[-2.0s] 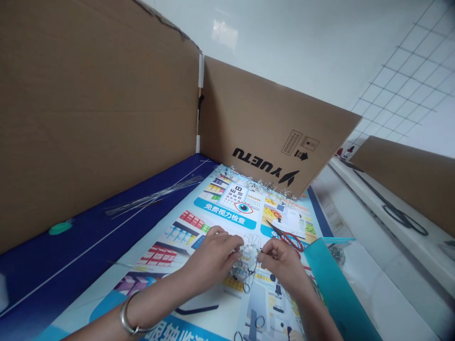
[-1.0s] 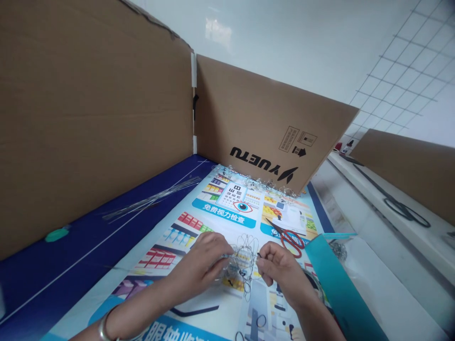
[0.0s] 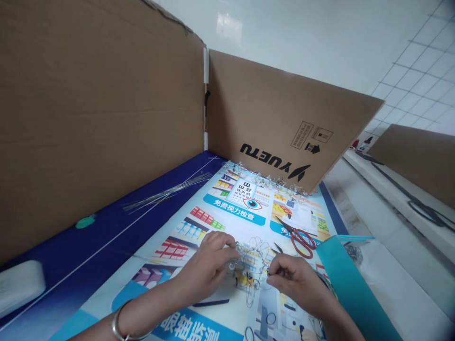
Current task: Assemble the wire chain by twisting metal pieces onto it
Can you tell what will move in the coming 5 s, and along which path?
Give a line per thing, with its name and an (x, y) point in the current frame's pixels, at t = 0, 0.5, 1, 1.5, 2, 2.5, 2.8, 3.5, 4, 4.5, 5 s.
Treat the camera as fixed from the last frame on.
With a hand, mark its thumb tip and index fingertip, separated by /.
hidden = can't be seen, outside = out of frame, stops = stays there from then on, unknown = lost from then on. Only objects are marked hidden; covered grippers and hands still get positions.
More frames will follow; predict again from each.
silver looped wire chain: (249, 267) (255, 273) (252, 281) (243, 274) (234, 272) (219, 265) (213, 258) (206, 257) (205, 259) (206, 253) (202, 259)
left hand: (220, 262)/(241, 258) (241, 265)/(241, 271) (238, 262)/(246, 264) (235, 269)/(242, 270) (227, 259)/(233, 261) (221, 246)/(224, 250) (216, 241)/(222, 245) (212, 235)/(219, 235) (209, 235)/(215, 236) stops
right hand: (270, 281)/(273, 283) (274, 287)/(275, 293) (271, 299)/(270, 304) (259, 312)/(257, 314) (252, 302)/(252, 306) (228, 267)/(226, 270) (226, 263)/(220, 264) (208, 271)/(210, 274) (216, 268)/(215, 274) (203, 272)/(200, 276) (206, 275)/(201, 280)

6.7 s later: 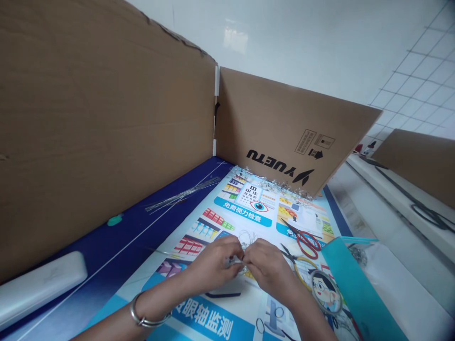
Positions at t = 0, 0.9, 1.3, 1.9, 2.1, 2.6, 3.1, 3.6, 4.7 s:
silver looped wire chain: (240, 262) (235, 259) (242, 254) (243, 254) stops
left hand: (239, 261)/(241, 263) (233, 255)/(239, 256) (236, 252)/(240, 255) (238, 255)/(245, 256) (238, 255)/(245, 253) (238, 259)/(248, 254) (238, 264)/(248, 262) (240, 263)/(251, 261) (239, 257)/(243, 266)
right hand: (250, 260)/(245, 269) (244, 259)/(237, 261) (250, 255)/(246, 249) (252, 253)/(245, 248) (252, 253)/(245, 248) (253, 254)/(246, 254) stops

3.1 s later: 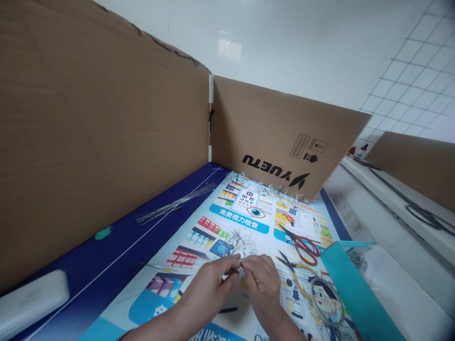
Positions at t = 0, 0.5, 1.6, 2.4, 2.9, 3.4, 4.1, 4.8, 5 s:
left hand: (233, 276)/(244, 274) (235, 275)/(247, 272) (234, 269)/(238, 279) (230, 268)/(234, 271) (228, 268)/(239, 270) (231, 277)/(240, 273) (228, 260)/(231, 263) (229, 259)/(228, 260) (227, 255)/(227, 257)
right hand: (250, 267)/(241, 268) (251, 266)/(244, 268) (245, 270)/(240, 268) (247, 269)/(244, 263) (257, 264)/(253, 259) (267, 276)/(254, 275) (254, 277)/(251, 280) (254, 268)/(248, 268) (256, 263)/(250, 264)

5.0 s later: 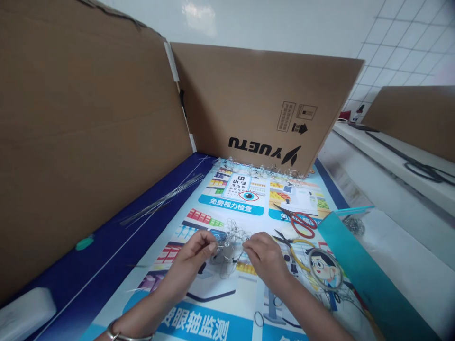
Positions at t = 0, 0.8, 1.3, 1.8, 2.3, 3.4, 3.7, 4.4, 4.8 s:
silver looped wire chain: (228, 253) (216, 244) (230, 249) (227, 252) (225, 251) (227, 248) (228, 247) (226, 249) (229, 251)
left hand: (215, 244)/(215, 245) (200, 249)/(205, 230) (222, 237)/(229, 240) (224, 239)/(227, 248) (228, 248)/(229, 250) (221, 243)/(223, 250) (221, 244)/(224, 250) (225, 249)/(230, 253) (225, 249)/(232, 252)
right hand: (248, 246)/(242, 248) (233, 237)/(229, 242) (241, 239)/(239, 246) (238, 238)/(233, 243) (234, 240)/(228, 244) (242, 244)/(239, 244) (242, 244)/(240, 244) (242, 246)/(234, 240) (242, 243)/(236, 248)

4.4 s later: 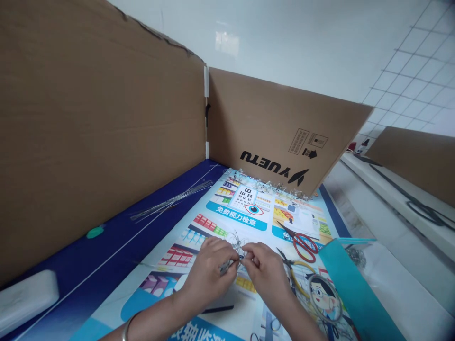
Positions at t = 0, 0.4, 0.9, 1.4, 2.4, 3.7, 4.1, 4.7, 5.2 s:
silver looped wire chain: (234, 260) (236, 263) (235, 266) (234, 269) (236, 276) (235, 280) (235, 280) (235, 283) (236, 286)
left hand: (233, 260)/(238, 265) (234, 261)/(240, 264) (223, 261)/(237, 267) (224, 264)/(237, 272) (228, 263)/(242, 266) (237, 258)/(241, 265) (235, 260)/(241, 265) (233, 263)/(242, 267) (232, 267)/(239, 272)
right hand: (248, 260)/(242, 252) (249, 257)/(243, 261) (248, 258)/(239, 262) (248, 264)/(238, 269) (250, 271)/(243, 278) (250, 272)/(244, 277) (251, 271)/(246, 276) (249, 271)/(243, 276) (250, 272)/(247, 274)

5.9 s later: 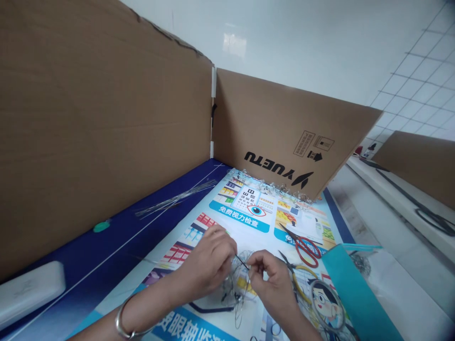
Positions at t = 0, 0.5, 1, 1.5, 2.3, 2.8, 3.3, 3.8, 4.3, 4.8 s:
silver looped wire chain: (237, 285) (238, 286) (239, 287) (241, 289) (237, 287) (239, 284) (233, 282) (232, 290) (233, 292) (229, 296)
left hand: (227, 253)/(234, 258) (229, 260)/(229, 262) (242, 266)/(234, 268) (248, 269)/(240, 272) (244, 264)/(240, 267) (246, 262)/(245, 255) (241, 253)/(238, 238) (234, 272)/(247, 258) (231, 274)/(240, 276) (228, 276)/(237, 270)
right hand: (255, 273)/(249, 267) (257, 274)/(241, 266) (254, 276)/(245, 279) (253, 277)/(250, 283) (250, 276)/(244, 270) (249, 269)/(253, 262) (244, 282)/(243, 276) (245, 273)/(254, 264) (246, 270)/(243, 272) (249, 294)/(233, 280)

